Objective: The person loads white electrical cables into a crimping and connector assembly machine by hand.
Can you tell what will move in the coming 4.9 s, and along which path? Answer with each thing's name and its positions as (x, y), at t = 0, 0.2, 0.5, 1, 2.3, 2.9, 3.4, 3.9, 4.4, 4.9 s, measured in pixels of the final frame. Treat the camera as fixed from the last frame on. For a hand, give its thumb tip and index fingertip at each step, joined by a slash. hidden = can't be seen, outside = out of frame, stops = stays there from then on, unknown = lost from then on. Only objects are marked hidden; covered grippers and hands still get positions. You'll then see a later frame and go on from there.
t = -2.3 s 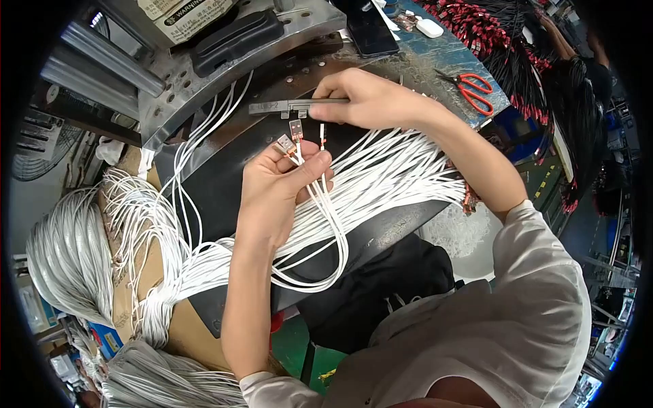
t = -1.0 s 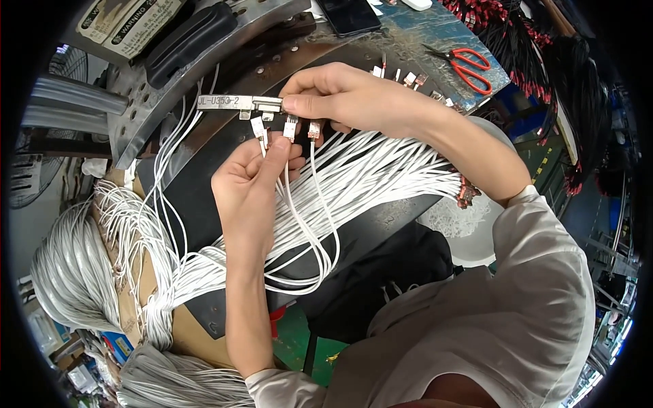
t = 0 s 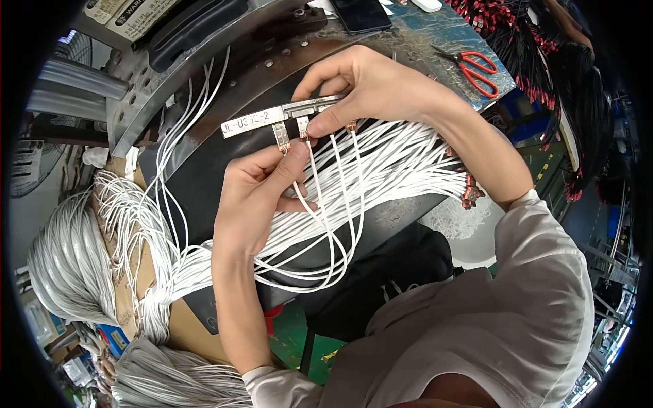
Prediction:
metal connector jig bar: (290, 111) (293, 114) (307, 94) (307, 94) (233, 37) (208, 39) (185, 43) hidden hidden hidden
bunch of four white cables: (332, 214) (334, 209) (344, 176) (344, 176) (280, 97) (265, 105) (249, 107) (249, 107) (271, 107) (272, 99)
left hand: (301, 146)/(315, 151) (300, 145)/(309, 154) (241, 97)/(228, 81) (236, 65)/(226, 69) (318, 94)/(294, 99) (257, 63)/(238, 70) (296, 393)/(335, 339) (285, 299)/(282, 290) (302, 295)/(302, 284) (291, 316)/(288, 296)
right hand: (314, 131)/(301, 111) (320, 124)/(305, 107) (259, 35)/(252, 23) (235, 19)/(230, 7) (260, 26)/(253, 22) (240, 20)/(236, 8) (467, 323)/(420, 330) (409, 229)/(390, 239) (215, 122)/(195, 77) (434, 335)/(372, 322)

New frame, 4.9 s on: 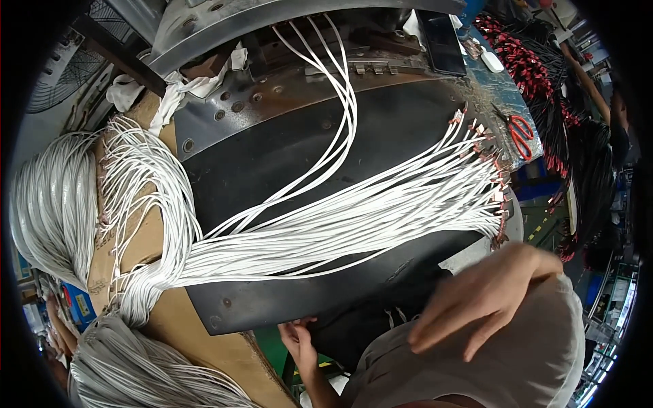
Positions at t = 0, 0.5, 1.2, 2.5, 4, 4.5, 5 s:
metal connector jig bar: (359, 67) (359, 67) (359, 67) (359, 67) (374, 83) (387, 86) (388, 85)
bunch of four white cables: hidden hidden hidden (350, 128) (381, 226) (373, 224) (371, 224)
left hand: (295, 326)/(290, 304) (293, 304)/(276, 292) (361, 170)/(374, 141) (273, 159)/(266, 156) (402, 156)/(400, 150) (399, 155)/(391, 148) (398, 158)/(392, 158)
right hand: (464, 357)/(412, 341) (456, 244)/(435, 234) (443, 349)/(424, 344) (412, 161)/(393, 132) (387, 96)/(394, 80) (402, 90)/(391, 106) (407, 87)/(397, 87)

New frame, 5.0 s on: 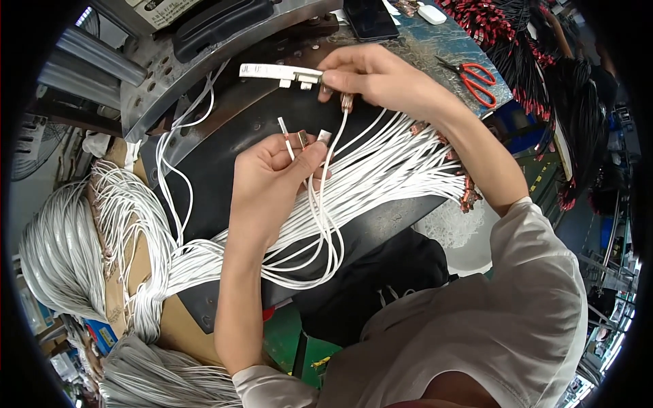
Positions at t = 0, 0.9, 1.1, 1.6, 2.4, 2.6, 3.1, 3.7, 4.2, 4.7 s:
metal connector jig bar: (304, 75) (295, 113) (290, 113) (303, 99) (317, 100) (317, 100) (317, 100) (309, 103) hidden hidden
bunch of four white cables: (177, 124) (177, 124) (177, 124) (177, 124) (183, 119) (192, 117) (115, 190) hidden hidden hidden
bunch of four white cables: (324, 209) (343, 209) (342, 208) (347, 201) (357, 170) (357, 170) (357, 170) (352, 166) (263, 101) (265, 112)
left hand: (322, 143)/(321, 144) (313, 137)/(311, 146) (312, 134)/(312, 140) (316, 163)/(317, 148) (240, 73)/(235, 58) (248, 57)/(241, 47) (106, 222)/(99, 216) (387, 169)/(354, 152) (270, 53)/(255, 66) (267, 58)/(245, 64)
right hand: (320, 71)/(317, 73) (325, 136)/(312, 120) (324, 137)/(308, 117) (323, 120)/(312, 98) (263, 14)/(257, 5) (254, 5)/outside (329, 60)/(323, 49) (359, 81)/(347, 69) (247, 3)/outside (244, 21)/(230, 7)

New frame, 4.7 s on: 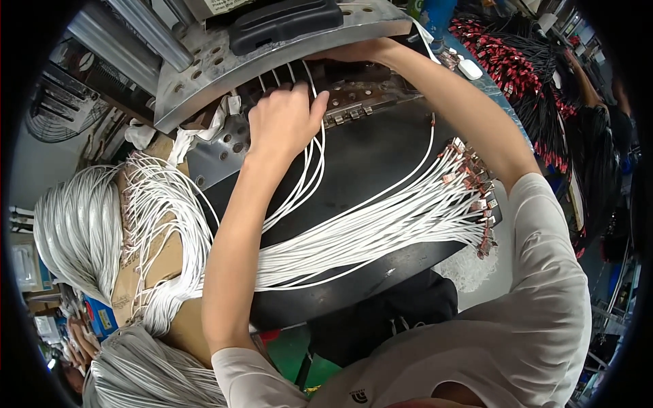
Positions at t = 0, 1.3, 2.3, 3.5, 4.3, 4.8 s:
bunch of four white cables: (313, 145) (238, 135) stops
bunch of four white cables: hidden hidden hidden (351, 137) (385, 165) (421, 175)
left hand: (322, 95)/(300, 96) (312, 313)/(309, 304) (316, 246)/(312, 233) (268, 178)/(269, 181) (389, 187)/(381, 171) (437, 190)/(441, 191)
right hand: (304, 54)/(293, 37) (447, 245)/(413, 252) (426, 137)/(360, 95) (428, 118)/(436, 130) (431, 188)/(419, 164) (468, 135)/(455, 142)

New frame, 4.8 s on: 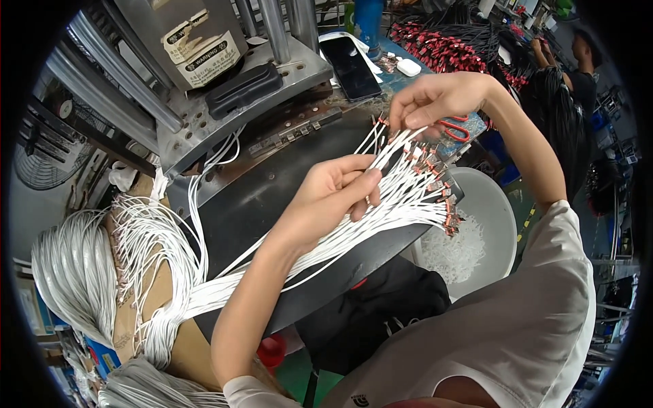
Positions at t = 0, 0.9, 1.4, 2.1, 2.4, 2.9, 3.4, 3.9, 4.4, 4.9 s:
metal connector jig bar: (295, 134) (308, 137) (292, 148) (296, 155) (304, 149) (299, 162) (306, 153) (306, 153) (306, 153) (293, 158)
bunch of four white cables: (372, 171) (329, 242) (330, 235) (338, 231) (342, 229) (341, 229) (340, 210) (340, 210) (340, 210) (333, 200)
left hand: (382, 177)/(389, 179) (319, 188)/(319, 178) (324, 185)/(321, 179) (320, 181)/(321, 180) (316, 183)/(319, 183) (303, 174)/(310, 179) (251, 126)/(245, 113) (261, 134)/(258, 137) (226, 226)/(200, 207) (365, 189)/(337, 186)
right hand: (402, 123)/(397, 134) (313, 144)/(322, 138) (304, 145)/(305, 158) (314, 154)/(311, 156) (322, 166)/(314, 152) (322, 173)/(309, 158) (258, 82)/(252, 74) (277, 82)/(279, 70) (330, 117)/(323, 109) (324, 137)/(314, 136)

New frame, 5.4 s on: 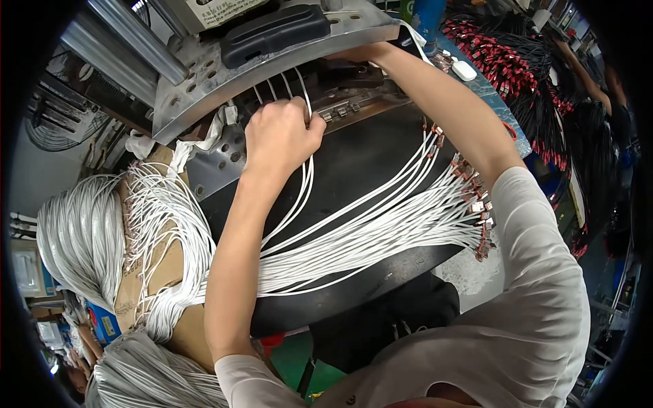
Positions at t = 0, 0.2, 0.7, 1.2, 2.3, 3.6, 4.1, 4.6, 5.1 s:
metal connector jig bar: (305, 120) (294, 106) (264, 72) hidden hidden hidden hidden hidden hidden
metal connector jig bar: (340, 109) (340, 109) (340, 109) (340, 109) (340, 109) (340, 109) (326, 118) (344, 147) (341, 155)
bunch of four white cables: (304, 148) (302, 154) (295, 151) (295, 151) (247, 158) (236, 157) stops
bunch of four white cables: (403, 178) (403, 178) (403, 178) (403, 178) (393, 187) (426, 205) (357, 260) (368, 252) (372, 251)
left hand: (313, 116)/(297, 118) (310, 111)/(294, 115) outside/(354, 363) (300, 329)/(289, 317) (272, 200)/(268, 183) (452, 172)/(455, 179) (357, 192)/(363, 186) (370, 198)/(364, 190) (366, 195)/(359, 192)
right hand: (313, 50)/(310, 41) (308, 51)/(306, 40) (458, 354)/(424, 361) (445, 262)/(426, 254) (428, 156)/(418, 150) (435, 131)/(421, 130) (348, 120)/(353, 95) (358, 149)/(360, 158) (359, 155)/(350, 160)

